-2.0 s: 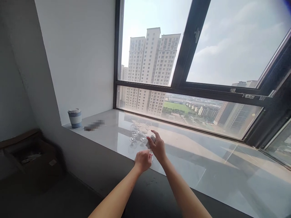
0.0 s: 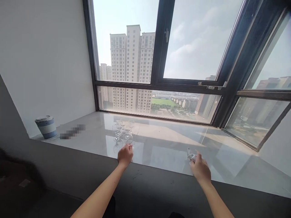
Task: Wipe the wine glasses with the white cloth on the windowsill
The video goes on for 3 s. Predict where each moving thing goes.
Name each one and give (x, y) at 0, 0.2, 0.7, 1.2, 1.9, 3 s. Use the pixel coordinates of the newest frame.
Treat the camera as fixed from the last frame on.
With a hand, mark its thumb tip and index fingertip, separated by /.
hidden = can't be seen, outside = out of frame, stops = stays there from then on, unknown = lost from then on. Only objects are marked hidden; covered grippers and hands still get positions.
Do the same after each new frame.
clear wine glass: (129, 141) (130, 141) (132, 141) (132, 141) (156, 137) (171, 130)
left hand: (130, 145)/(130, 147) (132, 146)/(131, 149) (133, 147)/(132, 151) (134, 147)/(132, 151) (156, 144)/(155, 146) (171, 137)/(171, 139)

